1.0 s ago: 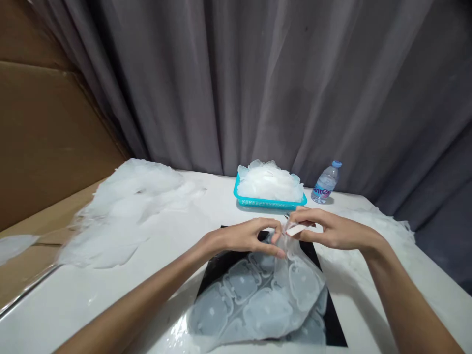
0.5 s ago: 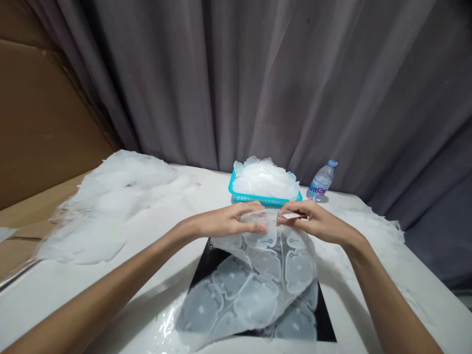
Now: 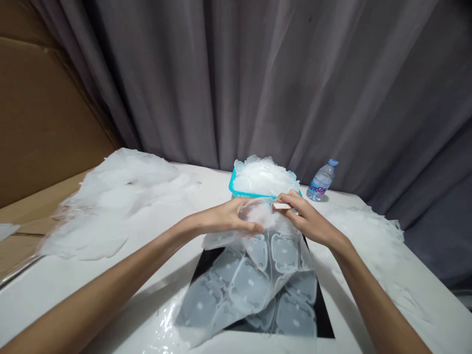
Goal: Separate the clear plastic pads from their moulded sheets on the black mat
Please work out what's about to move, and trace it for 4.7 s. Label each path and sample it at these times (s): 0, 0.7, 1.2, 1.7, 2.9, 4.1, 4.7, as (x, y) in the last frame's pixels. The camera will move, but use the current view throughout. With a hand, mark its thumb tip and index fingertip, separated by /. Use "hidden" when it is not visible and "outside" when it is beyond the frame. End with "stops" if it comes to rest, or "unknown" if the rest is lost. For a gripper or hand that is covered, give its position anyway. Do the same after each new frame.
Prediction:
white craft knife: (282, 206) (284, 207) (252, 271) hidden (113, 214) (98, 223) hidden
clear moulded pad sheet: (254, 270) (255, 273) (247, 302) (234, 286) hidden (238, 281) (238, 281)
stack of translucent sheets: (118, 200) (118, 200) (120, 195) (103, 188) (97, 162) (123, 170) (122, 176)
left hand: (269, 231)/(274, 218) (233, 209)/(232, 199) (132, 173)/(115, 178) (74, 139)/(77, 149) (28, 115)/(35, 131) (75, 122)/(82, 136) unknown
right hand: (277, 206)/(274, 216) (281, 205)/(277, 210) (248, 297)/(247, 246) (232, 243)/(235, 234) (115, 202)/(119, 206) (112, 212)/(109, 215) (189, 167)/(203, 185)

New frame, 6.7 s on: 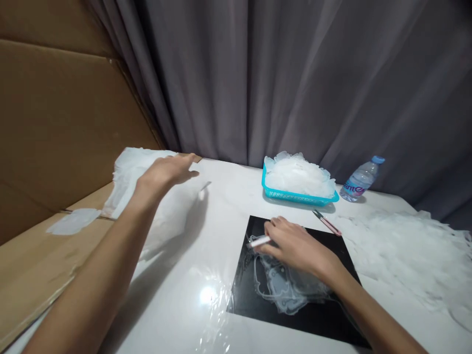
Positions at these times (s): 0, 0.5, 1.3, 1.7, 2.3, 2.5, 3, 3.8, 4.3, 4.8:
white craft knife: (260, 241) (321, 267) (332, 253) (337, 248) (374, 264) (371, 269) (370, 270) (368, 282) (373, 271) (373, 242)
clear moulded pad sheet: (288, 280) (298, 264) (312, 262) (285, 266) (292, 261) stops
clear plastic pad: hidden hidden (360, 271) (321, 250) (325, 245) (325, 245) (325, 245) (325, 245) (323, 235) (335, 216)
clear plastic pad: hidden hidden (328, 254) (298, 247) (309, 240) stops
clear plastic pad: hidden hidden (292, 241) (271, 242) (282, 238) stops
clear plastic pad: hidden hidden (267, 229) (250, 239) (261, 233) stops
clear plastic pad: hidden hidden (315, 284) (296, 287) hidden hidden hidden hidden hidden (301, 291)
clear plastic pad: hidden hidden (358, 295) (333, 293) (335, 300) stops
left hand: (210, 178)/(204, 169) (314, 284)/(299, 255) (272, 220)/(261, 225) (242, 225)/(233, 224) (325, 283)/(321, 259) (323, 291)/(322, 262) (328, 292)/(326, 266) (326, 293)/(327, 264) (324, 292)/(325, 265) (329, 298)/(337, 270)
right hand: (262, 248)/(268, 243) (321, 259)/(318, 267) (363, 270)/(376, 281) (331, 242)/(330, 243) (342, 260)/(341, 262) (342, 265)/(340, 267) (342, 264)/(336, 268) (340, 269)/(331, 267) (346, 232)/(332, 229) (354, 222)/(342, 215)

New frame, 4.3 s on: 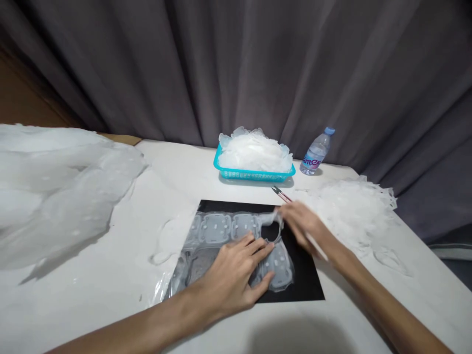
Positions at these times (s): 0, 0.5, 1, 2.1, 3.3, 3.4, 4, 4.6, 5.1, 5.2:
white craft knife: (313, 243) (314, 216) (286, 247) (291, 253) (258, 254) (256, 258) (267, 253) (321, 189) (306, 221) (305, 241)
clear moulded pad sheet: (230, 246) (230, 246) (230, 246) (230, 246) (230, 246) (230, 246) (230, 246) (230, 246) (234, 261) (234, 260)
clear plastic pad: (271, 216) (285, 195) (277, 222) stops
clear plastic pad: (216, 228) (216, 228) (216, 228) (216, 228) (216, 228) (216, 228) (224, 227) (267, 190) hidden hidden
clear plastic pad: (191, 229) (191, 229) (191, 229) (191, 229) (191, 229) (191, 229) (191, 229) (191, 229) (221, 234) (220, 233)
left hand: (270, 271)/(275, 245) (273, 277)/(283, 248) (252, 278)/(257, 249) (252, 281)/(252, 250) (227, 279)/(231, 249) (227, 279)/(230, 249) (227, 280)/(231, 247) (224, 275)/(229, 252) (230, 228)/(226, 234) (227, 227)/(223, 231)
right hand: (292, 210)/(280, 208) (299, 199)/(290, 193) (258, 247)/(258, 249) (275, 218)/(264, 216) (232, 249)/(230, 252) (231, 250)/(228, 254) (250, 222)/(240, 220) (289, 179)/(290, 192) (269, 206)/(253, 214) (272, 208)/(252, 218)

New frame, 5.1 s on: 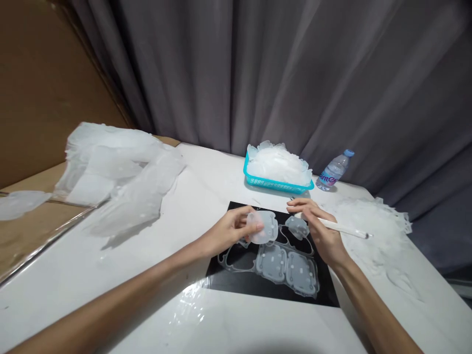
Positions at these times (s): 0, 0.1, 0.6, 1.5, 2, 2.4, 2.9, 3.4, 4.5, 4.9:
white craft knife: (333, 225) (331, 242) (284, 260) (305, 212) (282, 251) (279, 258) (280, 273) (279, 281) (281, 247) (262, 251)
clear moulded pad sheet: (270, 251) (270, 249) (267, 254) (275, 250) (260, 255) stops
clear plastic pad: (262, 227) (260, 226) (251, 231) (260, 228) (246, 234) (246, 234) (246, 234) (241, 232) (240, 220) (237, 220)
left hand: (267, 223)/(259, 229) (264, 222)/(257, 226) (265, 233)/(255, 232) (251, 247)/(256, 233) (246, 275)/(253, 254) (248, 284)/(251, 252) (247, 283)/(250, 251) (241, 287)/(247, 252) (255, 221)/(255, 223) (251, 219)/(243, 228)
right hand: (301, 209)/(285, 215) (303, 211)/(283, 218) (267, 237)/(262, 242) (300, 201)/(298, 206) (256, 242)/(256, 246) (253, 252)/(251, 257) (255, 256)/(250, 262) (257, 240)/(246, 234) (266, 226)/(253, 224) (255, 233)/(253, 240)

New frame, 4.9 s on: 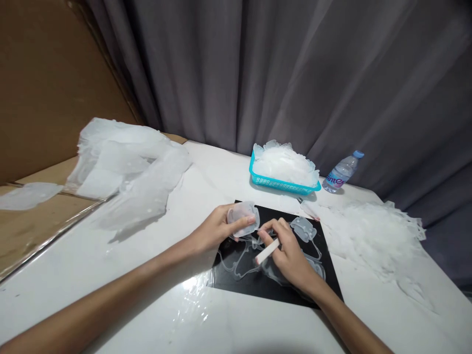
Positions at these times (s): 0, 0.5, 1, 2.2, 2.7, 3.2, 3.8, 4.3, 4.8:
white craft knife: (268, 251) (269, 256) (251, 290) (288, 277) (385, 214) (383, 251) (331, 281) (334, 295) (336, 317)
clear moulded pad sheet: (265, 254) (264, 255) (267, 255) (278, 242) stops
clear plastic pad: (243, 218) (241, 223) (228, 209) (270, 240) (378, 209) hidden hidden hidden hidden
left hand: (258, 218)/(249, 226) (256, 223)/(248, 227) (243, 202)/(237, 207) (263, 242)/(270, 233) (243, 228)/(245, 231) (280, 292)/(287, 272) (280, 308)/(293, 269) (279, 309)/(292, 271) (277, 307)/(288, 268)
right hand: (261, 232)/(259, 239) (258, 234)/(258, 243) (257, 247)/(255, 260) (291, 233)/(289, 234) (388, 210)/(388, 210) (359, 227)/(338, 232) (299, 271)/(294, 274) (300, 274)/(292, 277) (294, 266)/(281, 256)

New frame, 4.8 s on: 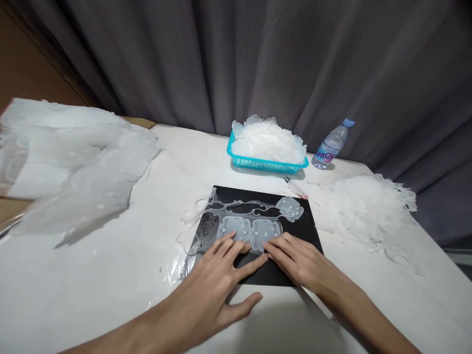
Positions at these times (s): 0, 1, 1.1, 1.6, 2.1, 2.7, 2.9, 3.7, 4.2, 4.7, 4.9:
white craft knife: (317, 301) (337, 242) (301, 248) (277, 260) (292, 243) (297, 236) (305, 202) (305, 248) (302, 256) (302, 264) (308, 278)
clear plastic pad: (235, 230) (235, 230) (235, 230) (239, 250) (230, 239) (257, 222) (290, 190) hidden hidden hidden hidden
clear plastic pad: (265, 234) (240, 227) (240, 228) (238, 238) (264, 237) (261, 228) stops
left hand: (258, 296)/(269, 255) (254, 225)/(254, 232) (252, 224)/(252, 230) (255, 233)/(247, 236) (239, 219)/(236, 228) (242, 227)/(248, 225) (250, 270)/(263, 249) (256, 288)/(265, 246) (256, 288)/(266, 248) stops
right hand: (275, 253)/(261, 244) (297, 203)/(272, 201) (276, 219)/(262, 207) (257, 236)/(254, 241) (273, 224)/(276, 237) (273, 214)/(273, 217) (301, 186)/(298, 191) (271, 246)/(271, 250) (270, 248)/(267, 254) (272, 250)/(269, 255) (269, 250)/(263, 253)

